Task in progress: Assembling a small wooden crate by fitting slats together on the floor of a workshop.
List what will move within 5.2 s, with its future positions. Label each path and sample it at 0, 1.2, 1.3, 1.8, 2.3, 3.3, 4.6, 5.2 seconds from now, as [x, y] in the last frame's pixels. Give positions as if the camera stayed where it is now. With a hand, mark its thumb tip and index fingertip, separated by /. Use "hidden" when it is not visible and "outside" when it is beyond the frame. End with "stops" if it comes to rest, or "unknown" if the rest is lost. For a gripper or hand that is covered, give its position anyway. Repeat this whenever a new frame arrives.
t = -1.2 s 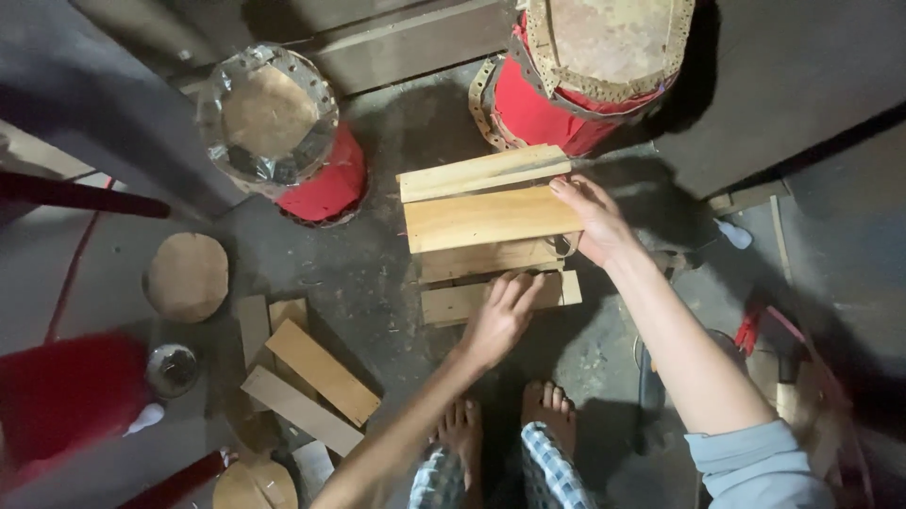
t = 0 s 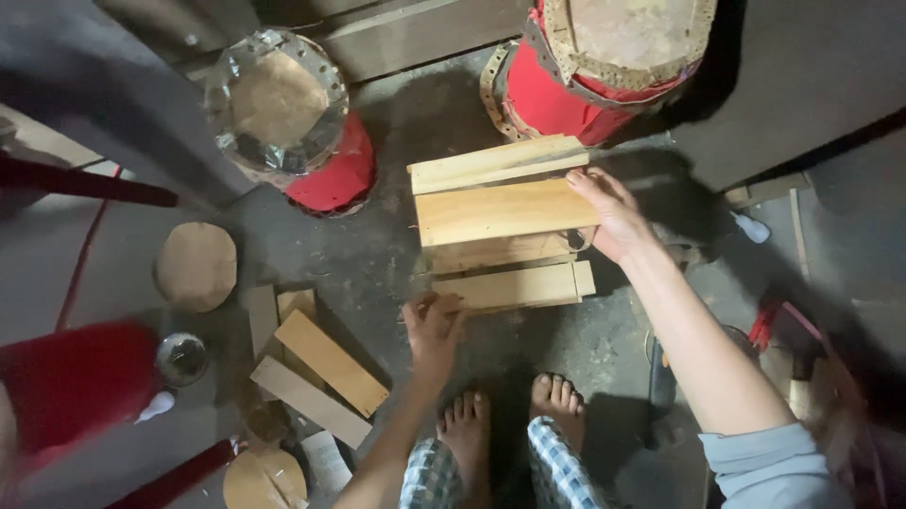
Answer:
left hand: [464, 313]/[455, 299] [461, 308]/[449, 299] [462, 308]/[449, 299] [464, 305]/[424, 281] [465, 306]/[427, 277] [462, 309]/[426, 281] [493, 310]/[500, 292] [501, 319]/[502, 313]

